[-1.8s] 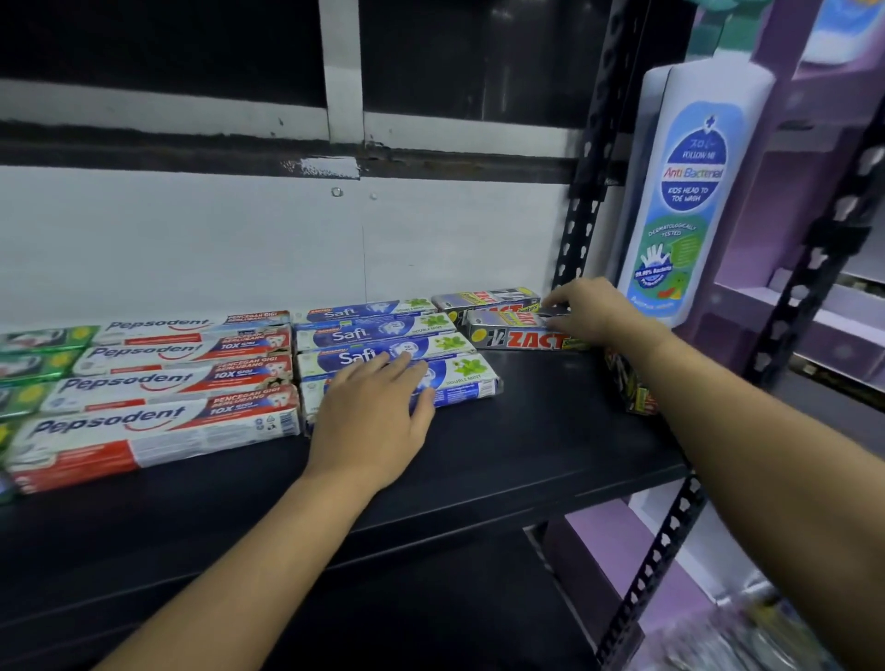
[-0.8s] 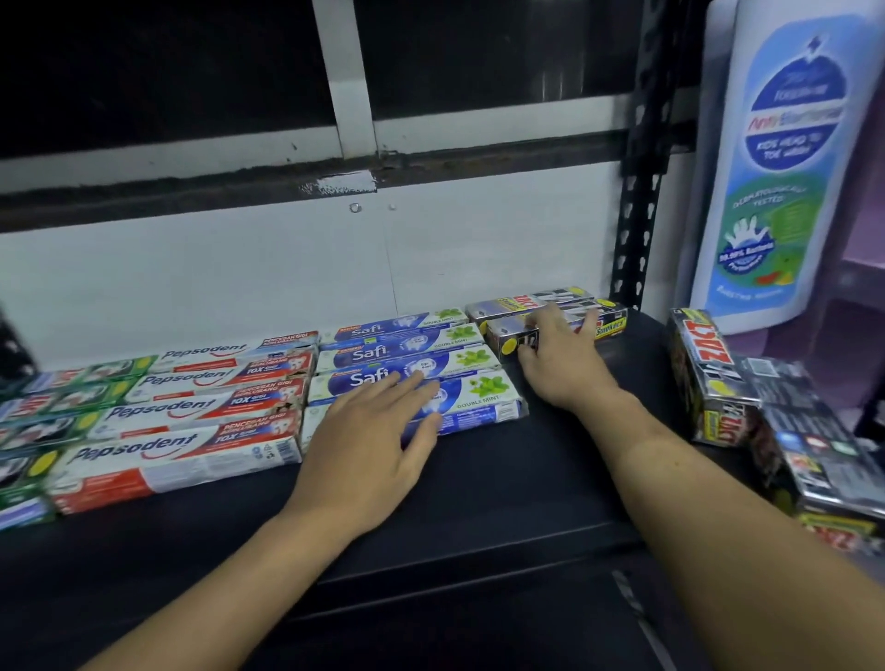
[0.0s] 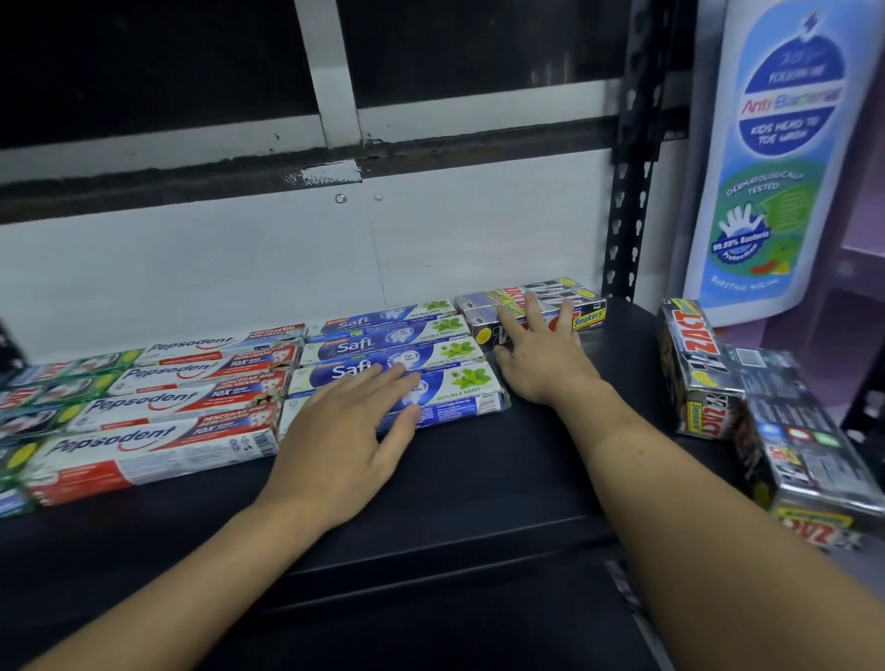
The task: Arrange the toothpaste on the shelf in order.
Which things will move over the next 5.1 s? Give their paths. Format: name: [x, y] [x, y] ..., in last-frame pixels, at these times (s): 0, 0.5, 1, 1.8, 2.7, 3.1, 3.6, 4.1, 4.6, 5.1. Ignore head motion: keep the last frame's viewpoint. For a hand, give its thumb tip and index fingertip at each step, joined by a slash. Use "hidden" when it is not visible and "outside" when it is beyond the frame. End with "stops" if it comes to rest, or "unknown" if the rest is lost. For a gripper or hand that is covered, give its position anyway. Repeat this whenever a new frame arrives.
silver ZACT toothpaste box: [696, 365] [696, 365] [696, 365] [683, 347] [588, 423] [607, 441] [589, 439] [618, 434] [597, 462] [597, 481]
right hand: [501, 341]/[502, 301] [504, 343]/[502, 301] [509, 339]/[506, 309] [662, 389]/[699, 344] [509, 497]/[566, 430] [618, 476]/[639, 419] [596, 497]/[601, 466] [628, 535]/[640, 483] [627, 553]/[606, 532] [631, 578]/[654, 534]

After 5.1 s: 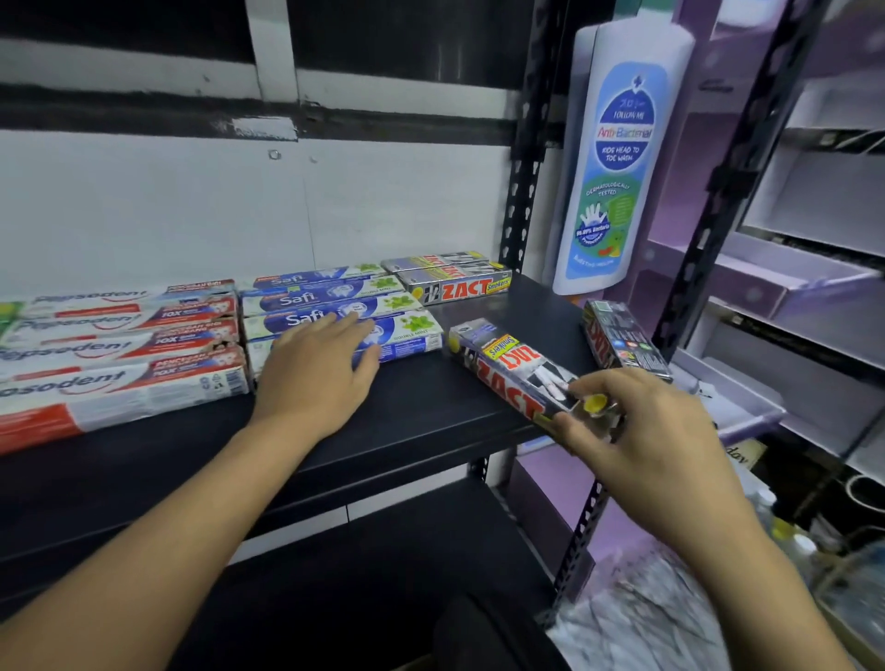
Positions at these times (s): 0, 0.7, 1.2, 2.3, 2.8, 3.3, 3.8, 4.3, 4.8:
silver ZACT toothpaste box: [526, 378] [466, 386] [509, 345] [470, 297] [470, 298] [476, 295] stops
silver ZACT toothpaste box: [624, 343] [624, 343] [624, 343] [624, 343] [624, 343] [624, 343] [614, 340] [581, 351] [572, 355]
right hand: [554, 424]/[565, 399] [480, 405]/[479, 359] [499, 355]/[511, 335] [472, 304]/[456, 284] [477, 310]/[457, 293] [486, 312]/[469, 281] [599, 363]/[619, 347] [634, 353]/[618, 349] [620, 350]/[616, 358]

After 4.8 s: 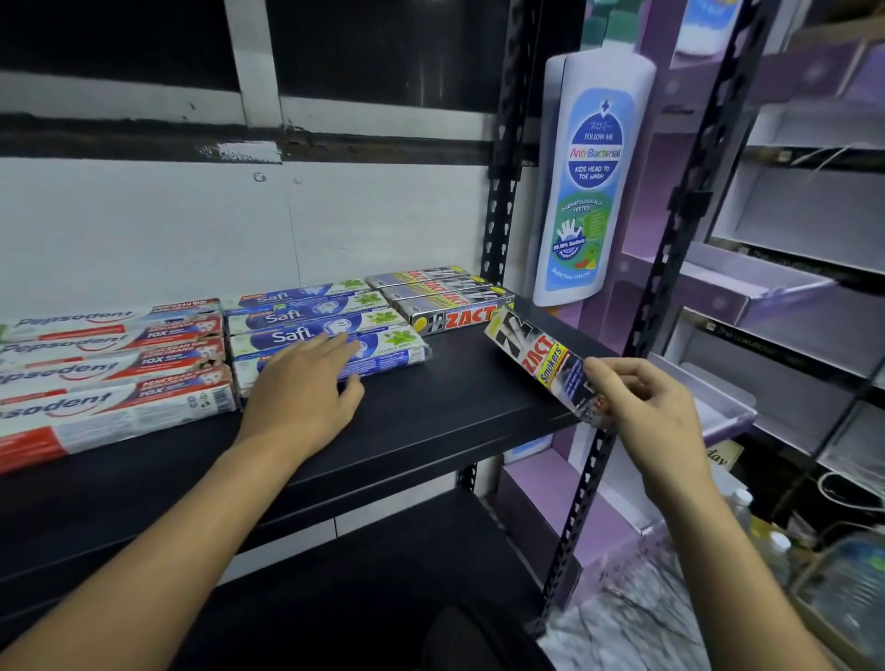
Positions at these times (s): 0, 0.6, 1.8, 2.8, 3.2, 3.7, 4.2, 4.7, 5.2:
silver ZACT toothpaste box: [549, 365] [531, 371] [482, 323] [474, 328] stops
left hand: [358, 368]/[358, 330] [358, 371]/[357, 332] [356, 366]/[360, 331] [435, 347]/[411, 321] [454, 340]/[411, 296] [447, 327]/[419, 287] [400, 297]/[392, 276] [396, 300]/[389, 272] [377, 279]/[369, 269]
right hand: [592, 360]/[589, 367] [581, 372]/[552, 410] [448, 326]/[461, 324] [503, 301]/[516, 289] stops

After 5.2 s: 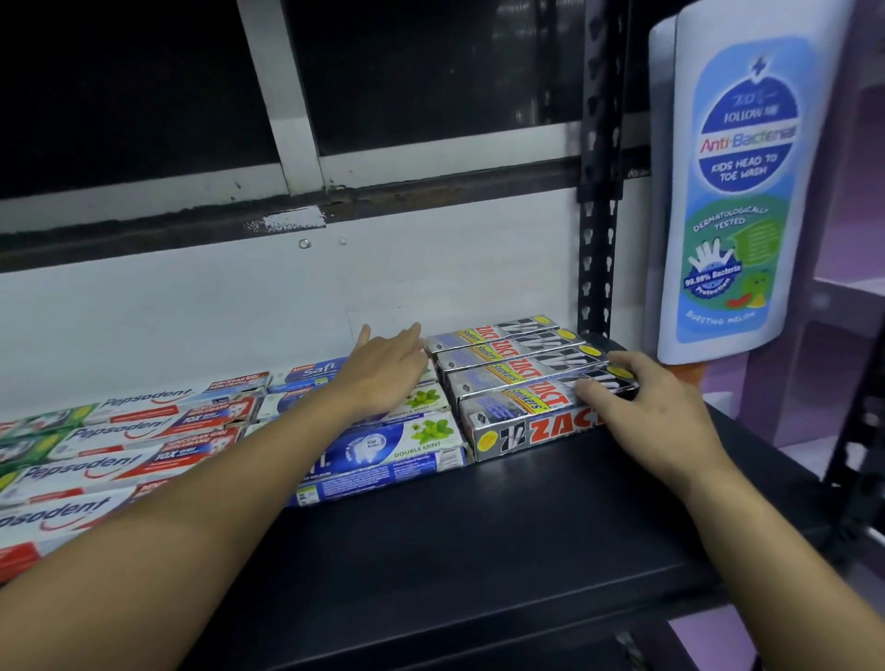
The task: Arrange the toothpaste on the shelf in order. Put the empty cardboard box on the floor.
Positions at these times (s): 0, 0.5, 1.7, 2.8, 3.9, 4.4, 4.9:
left hand: [420, 347]/[422, 332] [423, 349]/[430, 333] [484, 434]/[498, 394] outside outside outside outside
right hand: [582, 376]/[605, 349] [583, 376]/[605, 351] [581, 375]/[595, 350] outside outside outside outside

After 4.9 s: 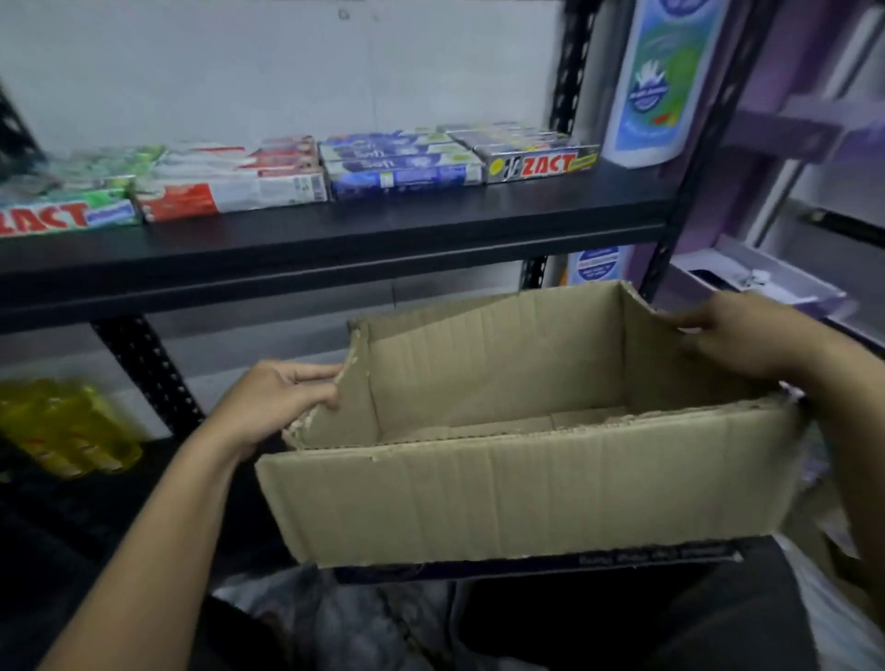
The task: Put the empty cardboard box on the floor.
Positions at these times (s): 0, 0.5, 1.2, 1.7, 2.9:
empty brown cardboard box: [526, 436] [790, 426] outside [794, 647] [691, 537]
left hand: [342, 405]/[357, 373] [564, 352]/[580, 318] [781, 338]/[802, 316] [672, 514]/[673, 513] [611, 515]/[574, 467]
right hand: [678, 338]/[646, 323] outside outside outside [777, 633]/[824, 633]

